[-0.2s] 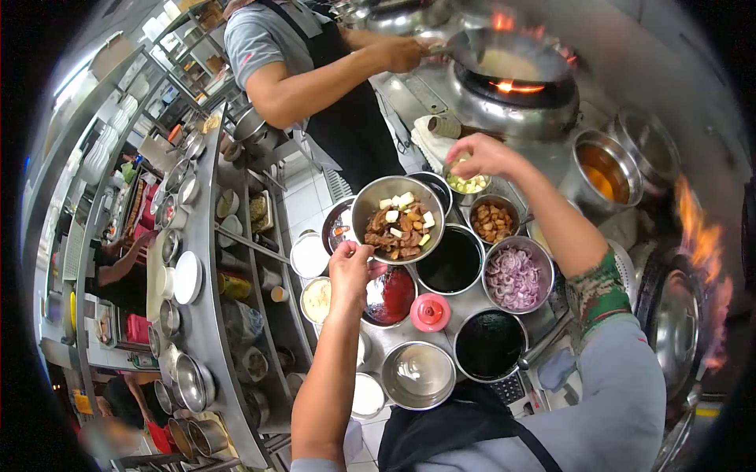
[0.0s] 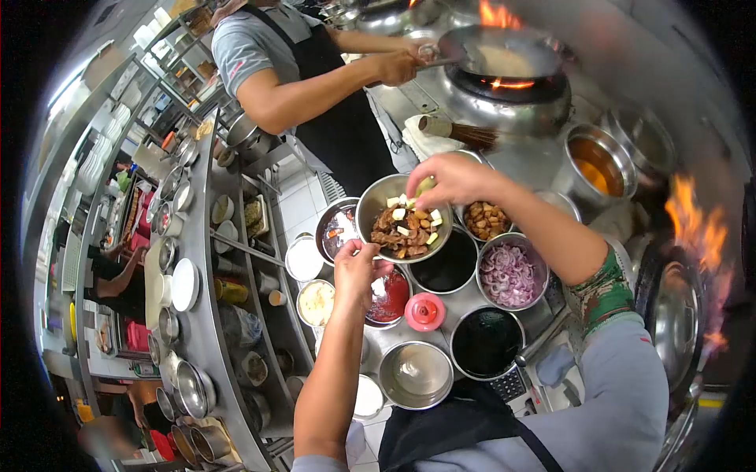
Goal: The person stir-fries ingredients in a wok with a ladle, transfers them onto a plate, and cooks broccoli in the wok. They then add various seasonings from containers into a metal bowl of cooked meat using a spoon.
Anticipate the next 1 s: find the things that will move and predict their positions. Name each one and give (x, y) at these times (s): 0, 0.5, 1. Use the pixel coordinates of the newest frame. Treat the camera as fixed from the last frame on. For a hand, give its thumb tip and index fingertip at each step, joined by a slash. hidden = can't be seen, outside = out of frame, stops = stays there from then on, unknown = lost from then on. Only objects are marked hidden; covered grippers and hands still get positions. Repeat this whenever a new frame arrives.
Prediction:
metal bowl of cooked meat: (404, 218) (410, 228) (386, 231)
left hand: (374, 245)/(371, 247) (378, 254)/(374, 255) (356, 261)/(352, 264)
right hand: (423, 209)/(416, 199) (413, 202)/(415, 198) (453, 173)/(444, 169)

